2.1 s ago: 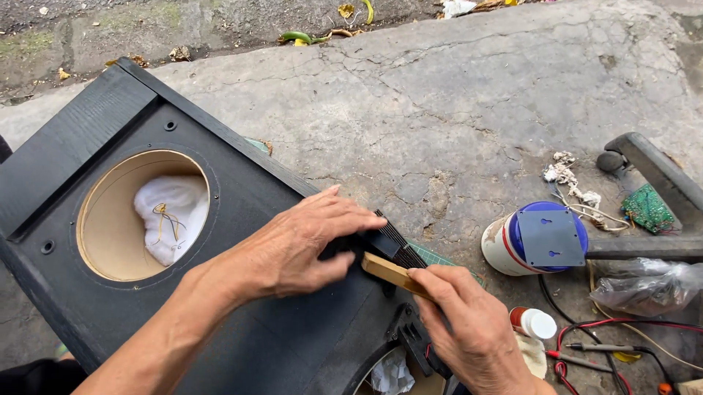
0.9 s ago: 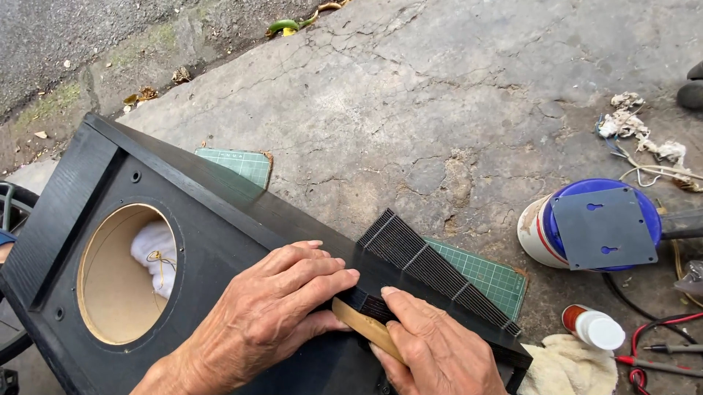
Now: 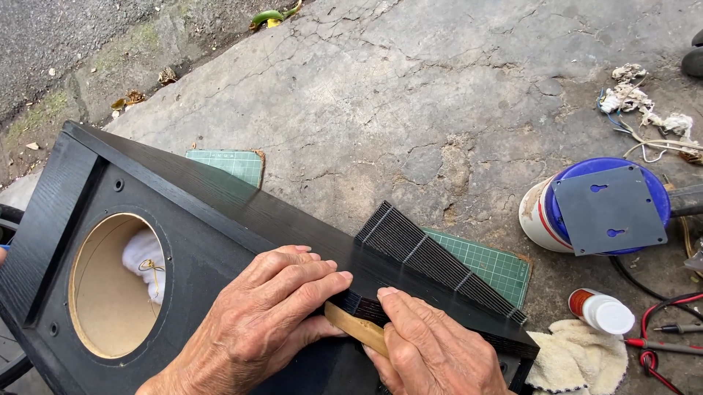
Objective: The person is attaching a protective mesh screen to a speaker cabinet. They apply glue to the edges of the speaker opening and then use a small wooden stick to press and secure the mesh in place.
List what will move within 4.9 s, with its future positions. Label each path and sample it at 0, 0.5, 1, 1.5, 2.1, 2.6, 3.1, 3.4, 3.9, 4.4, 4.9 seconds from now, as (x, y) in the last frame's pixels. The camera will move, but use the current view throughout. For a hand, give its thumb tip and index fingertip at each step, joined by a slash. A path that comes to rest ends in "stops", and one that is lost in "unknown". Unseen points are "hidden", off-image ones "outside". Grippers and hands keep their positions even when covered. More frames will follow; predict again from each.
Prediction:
small wooden stick: (369, 335) (369, 333) (369, 330) (370, 333) (369, 333) (369, 333) (373, 334) (371, 333) (375, 342) (388, 345) (391, 344)
left hand: (346, 323)/(345, 279) (342, 325)/(333, 268) (342, 322)/(323, 268) (346, 323)/(347, 279) (347, 325)/(345, 280) (348, 326)/(346, 279) (348, 326)/(348, 279) (347, 328)/(346, 280) (347, 329)/(347, 285) (349, 331)/(349, 283) (351, 327)/(353, 281)
right hand: (368, 341)/(388, 327) (368, 344)/(390, 328) (367, 339)/(390, 328) (368, 345)/(393, 335) (369, 346)/(391, 336) (373, 344)/(390, 336) (368, 344)/(390, 338) (371, 344)/(388, 336) (375, 341)/(387, 338) (401, 379)/(422, 329) outside/(414, 331)

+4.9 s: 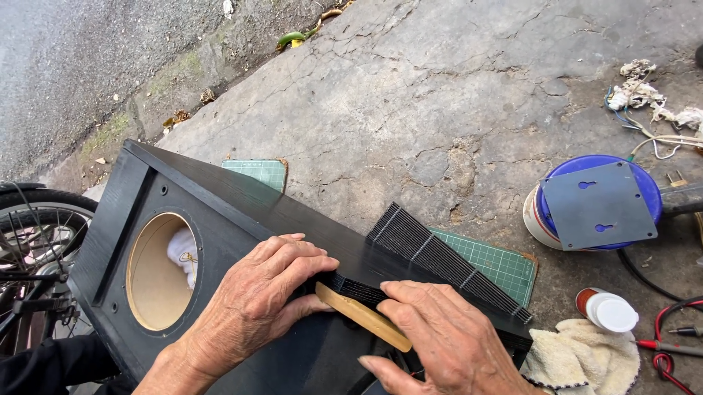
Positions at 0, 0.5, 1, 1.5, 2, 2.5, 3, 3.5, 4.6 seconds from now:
small wooden stick: (364, 316) (354, 310) (351, 307) (350, 307) (347, 308) (346, 306) (349, 305) (345, 308) (348, 300)
right hand: (362, 358)/(383, 306) (342, 314)/(363, 307) (340, 313)/(363, 309) (341, 311)/(362, 310) (339, 311)/(361, 322) (345, 311)/(360, 322) (346, 310)/(365, 322) (341, 311)/(358, 327) (341, 304)/(361, 315)

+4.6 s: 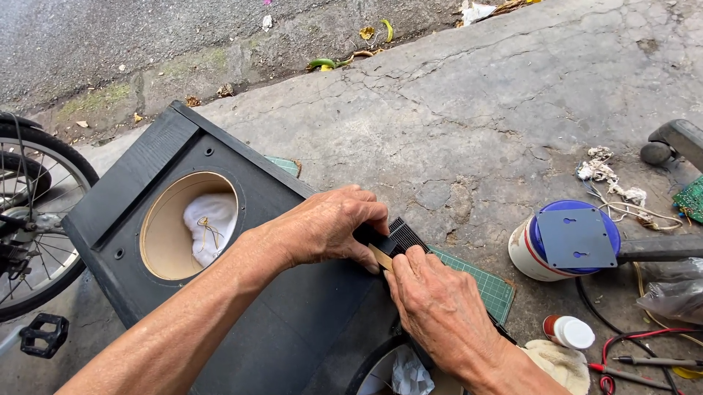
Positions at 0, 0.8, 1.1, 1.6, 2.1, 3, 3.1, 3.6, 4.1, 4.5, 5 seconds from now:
small wooden stick: (394, 269) (399, 273) (395, 271) (418, 289) (439, 302) (419, 287) (419, 289) (416, 286) stops
left hand: (374, 270)/(380, 237) (372, 265)/(381, 242) (368, 264)/(380, 243) (369, 273)/(386, 228) (382, 259)/(384, 239) (406, 279)/(406, 247) (405, 280)/(406, 243) (405, 272)/(404, 247) (401, 274)/(410, 243) (396, 270)/(412, 242) (401, 268)/(409, 242)
right hand: (388, 272)/(404, 283) (396, 277)/(415, 291) (395, 277)/(413, 291) (422, 301)/(441, 307) (443, 314)/(453, 308) (422, 299)/(440, 268) (418, 295)/(424, 258) (413, 288)/(425, 263) (409, 289)/(423, 263) stops

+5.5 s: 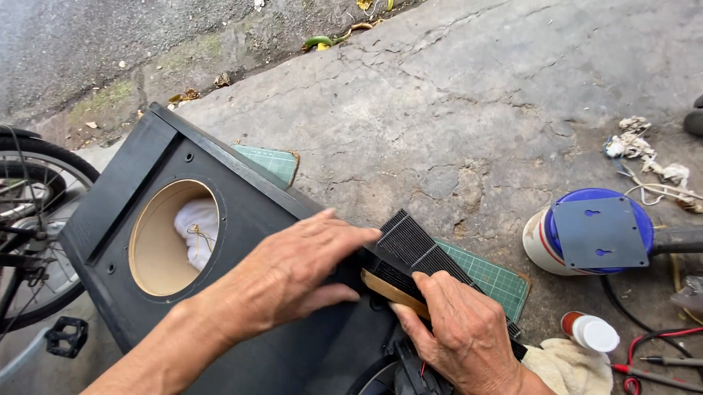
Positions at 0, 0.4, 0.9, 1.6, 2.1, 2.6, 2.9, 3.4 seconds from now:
small wooden stick: (400, 297) (400, 295) (413, 304) (527, 335) (386, 278) (387, 271) (386, 274) (396, 289)
left hand: (360, 299)/(376, 235) (352, 266)/(362, 240) (350, 270)/(360, 245) (363, 274)/(362, 247) (350, 256)/(365, 233) (352, 256)/(361, 239) (352, 256)/(361, 236) (354, 262)/(366, 231)
right hand: (399, 301)/(414, 278) (404, 303)/(417, 277) (419, 315)/(411, 269) (520, 378)/(498, 321) (367, 280)/(370, 262) (362, 264)/(378, 263) (362, 269)/(373, 263) (373, 284)/(371, 256)

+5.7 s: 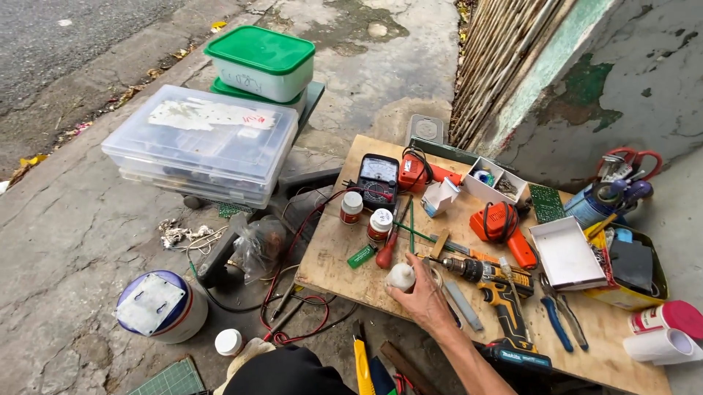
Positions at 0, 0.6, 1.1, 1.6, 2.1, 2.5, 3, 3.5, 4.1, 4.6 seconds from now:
small wooden stick: (439, 244) (439, 244) (347, 277) (102, 365) outside outside outside outside outside outside
small translucent glue bottle: (401, 278) (344, 238) stops
right hand: (386, 291)/(406, 255) (333, 254)/(348, 227) (428, 241)/(446, 242) outside/(98, 359) outside outside outside outside outside outside

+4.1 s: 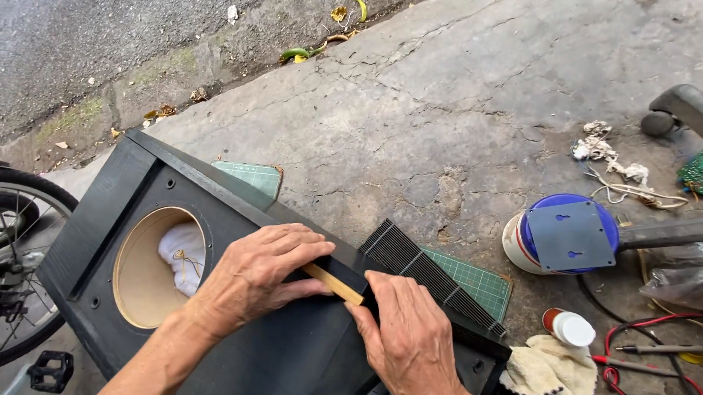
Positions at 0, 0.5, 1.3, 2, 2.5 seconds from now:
small wooden stick: (330, 282) (330, 277) (325, 281) (322, 302) (329, 299)
right hand: (352, 299)/(367, 275) (352, 301)/(369, 271) (346, 299)/(368, 278) outside outside

